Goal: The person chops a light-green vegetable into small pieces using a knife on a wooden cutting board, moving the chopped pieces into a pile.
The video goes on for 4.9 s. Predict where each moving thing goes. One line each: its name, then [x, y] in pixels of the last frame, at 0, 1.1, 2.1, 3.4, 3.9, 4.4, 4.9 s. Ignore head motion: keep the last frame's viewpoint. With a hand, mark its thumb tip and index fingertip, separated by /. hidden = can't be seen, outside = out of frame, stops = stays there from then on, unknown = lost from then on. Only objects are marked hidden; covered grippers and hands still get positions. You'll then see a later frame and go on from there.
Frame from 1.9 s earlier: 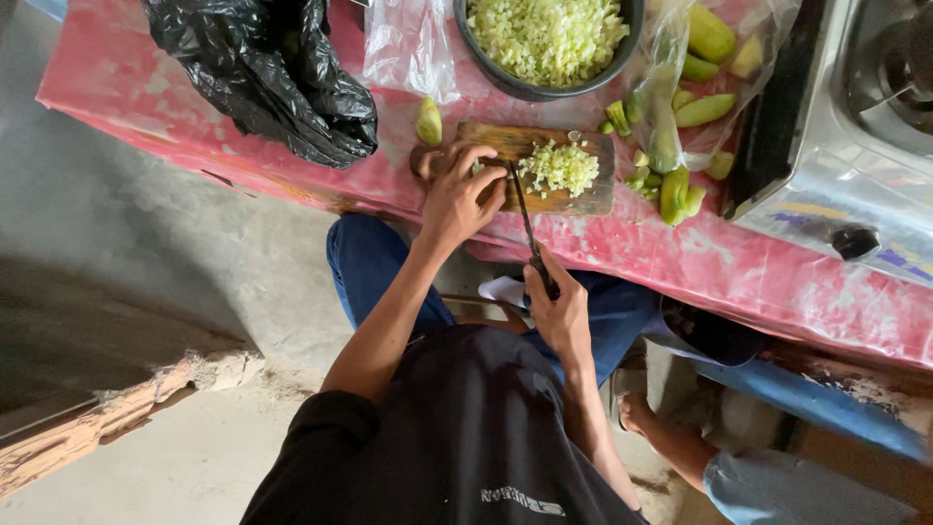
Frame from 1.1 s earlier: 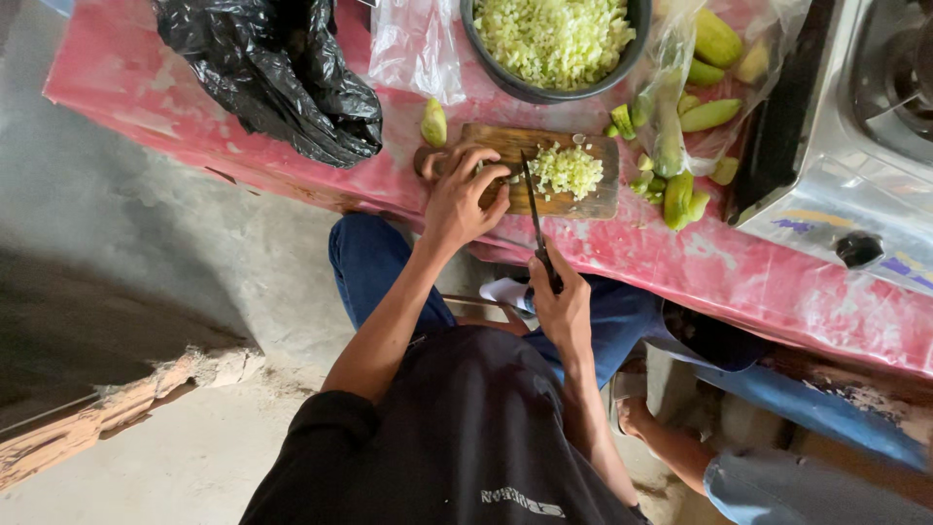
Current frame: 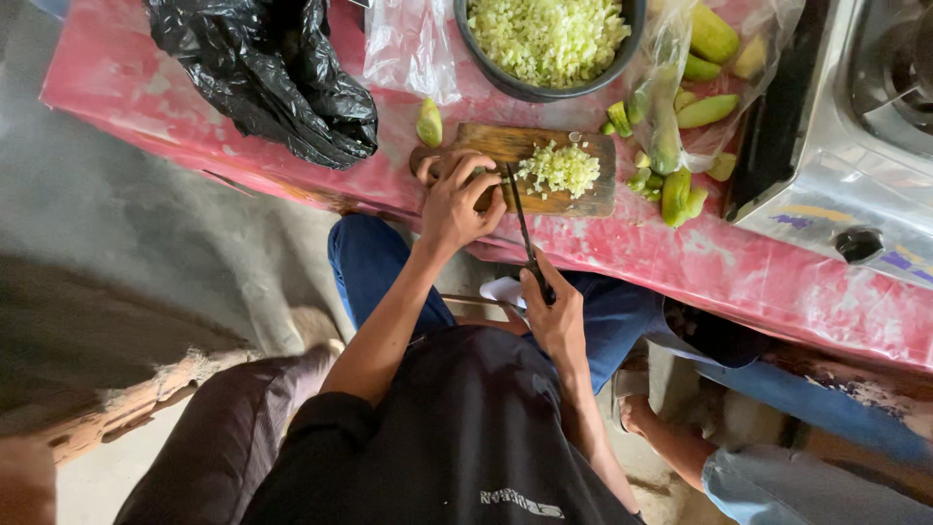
right hand: [524, 275]/[535, 252] [522, 268]/[535, 242] [530, 269]/[542, 244] [525, 269]/[534, 242] [519, 266]/[529, 237] [528, 267]/[537, 242] [528, 260]/[541, 233]

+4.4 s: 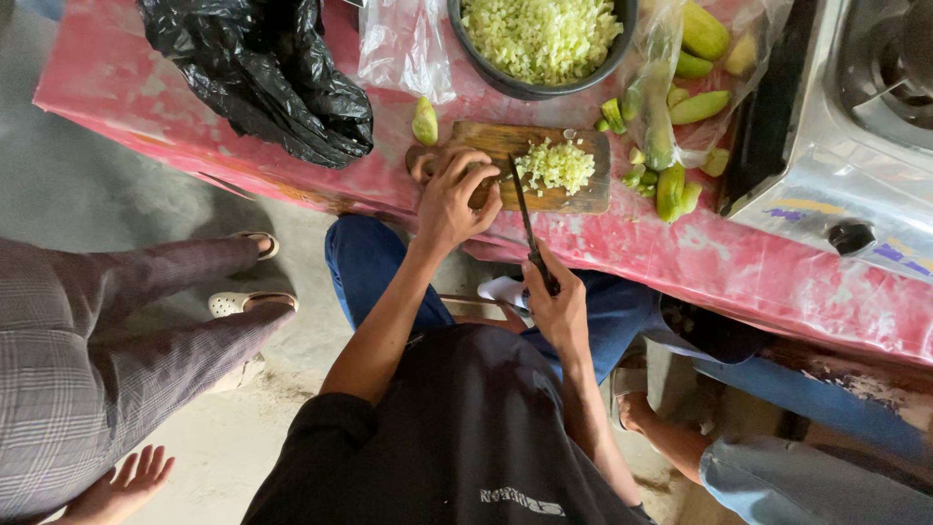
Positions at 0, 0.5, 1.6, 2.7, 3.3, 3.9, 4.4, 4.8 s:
small light-green vegetable piece: [488, 176] [481, 177] [484, 171] [480, 176] [476, 174] [470, 168] [485, 173] [494, 175]

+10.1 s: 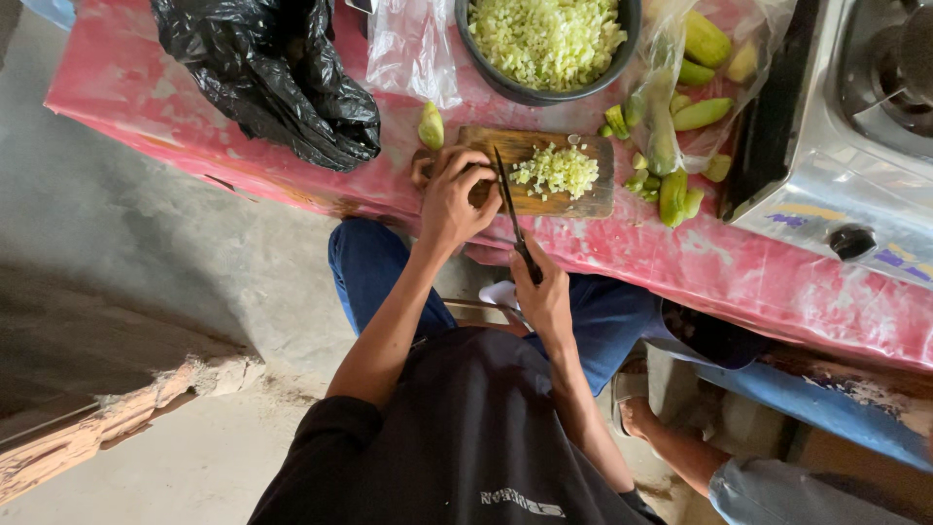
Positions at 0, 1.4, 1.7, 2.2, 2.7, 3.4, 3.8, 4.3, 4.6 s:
black-handled knife: [513, 217] [518, 216] [534, 211] [519, 224] [526, 222] [524, 223] [521, 217] [519, 214] [525, 207]
left hand: [496, 186]/[491, 178] [497, 186]/[494, 176] [485, 183]/[479, 162] [477, 178]/[477, 161] [480, 182]/[484, 172] [497, 180]/[496, 173] stops
right hand: [514, 256]/[525, 232] [519, 252]/[517, 227] [533, 255]/[538, 226] [520, 263]/[529, 236] [526, 258]/[533, 234] [523, 261]/[535, 240] [522, 254]/[532, 230] [517, 250]/[532, 225] [523, 245]/[536, 221]

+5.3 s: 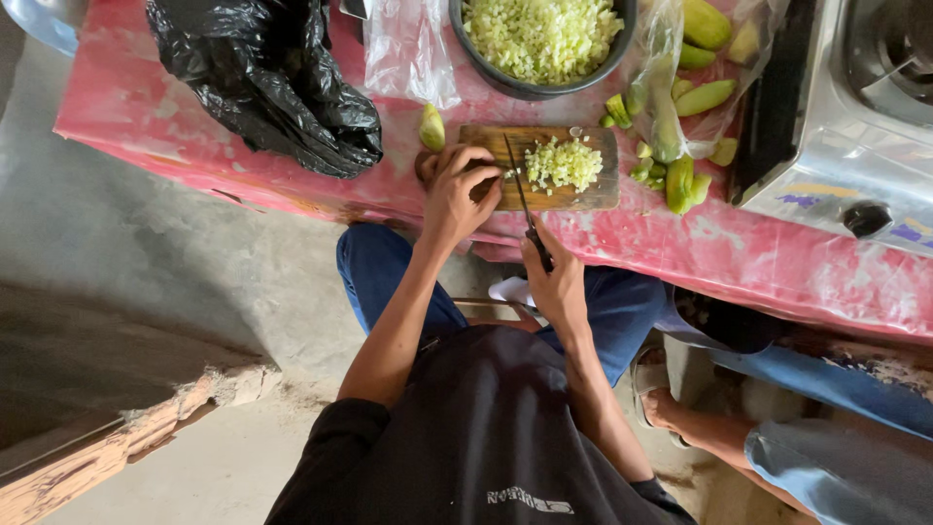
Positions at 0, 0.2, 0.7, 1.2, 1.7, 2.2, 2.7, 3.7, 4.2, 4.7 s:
small light-green vegetable piece: [501, 174] [491, 174] [492, 176] [494, 176] [485, 177] [486, 176] [475, 178] [496, 169] stops
left hand: [499, 184]/[497, 175] [499, 184]/[496, 175] [497, 184]/[495, 178] [497, 186]/[495, 179] [496, 185]/[493, 180] [496, 184]/[493, 179] [478, 183]/[476, 165] [500, 175]/[499, 165] stops
right hand: [525, 242]/[536, 216] [524, 252]/[529, 225] [521, 248]/[529, 220] [520, 242]/[532, 218] [515, 246]/[524, 221] [516, 251]/[525, 225] [525, 241]/[535, 217] [524, 251]/[534, 225] [527, 232]/[534, 208] [518, 226]/[526, 201]

